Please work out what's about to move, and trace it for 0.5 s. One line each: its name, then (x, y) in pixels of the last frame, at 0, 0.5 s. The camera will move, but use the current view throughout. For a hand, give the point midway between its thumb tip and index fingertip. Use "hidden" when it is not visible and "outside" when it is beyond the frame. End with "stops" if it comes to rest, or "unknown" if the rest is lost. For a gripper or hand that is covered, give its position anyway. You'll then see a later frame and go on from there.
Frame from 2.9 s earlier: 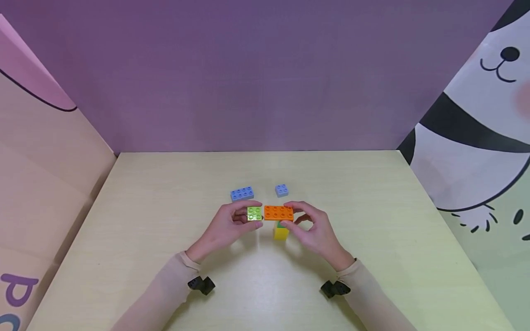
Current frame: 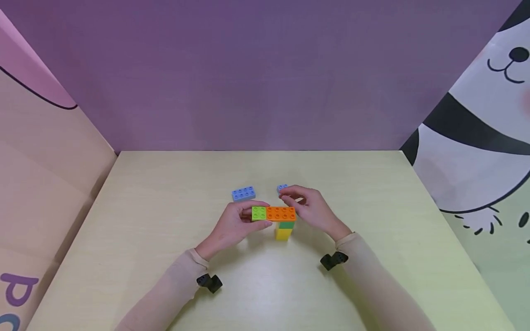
right hand: (290, 195) (274, 194)

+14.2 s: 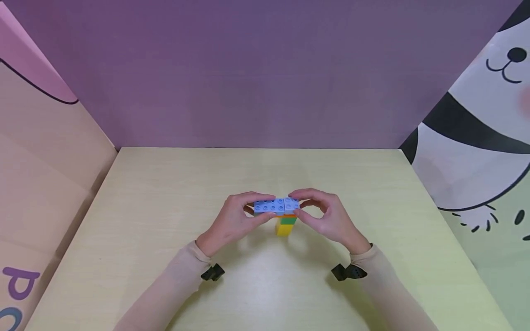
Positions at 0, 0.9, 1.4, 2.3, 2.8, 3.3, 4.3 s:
orange, green and yellow brick tower: (287, 222) (287, 222) (287, 222) (286, 223) (287, 222) (284, 215) (277, 212)
long blue brick: (269, 207) (269, 208) (268, 208) (268, 208) (268, 207) (265, 191) (258, 189)
small light blue square brick: (291, 205) (290, 207) (290, 208) (290, 208) (291, 208) (285, 191) (275, 188)
left hand: (285, 208) (285, 209) (285, 209) (282, 207) (272, 206) (267, 189) (263, 190)
right hand: (302, 205) (300, 209) (300, 208) (298, 216) (298, 216) (296, 205) (287, 202)

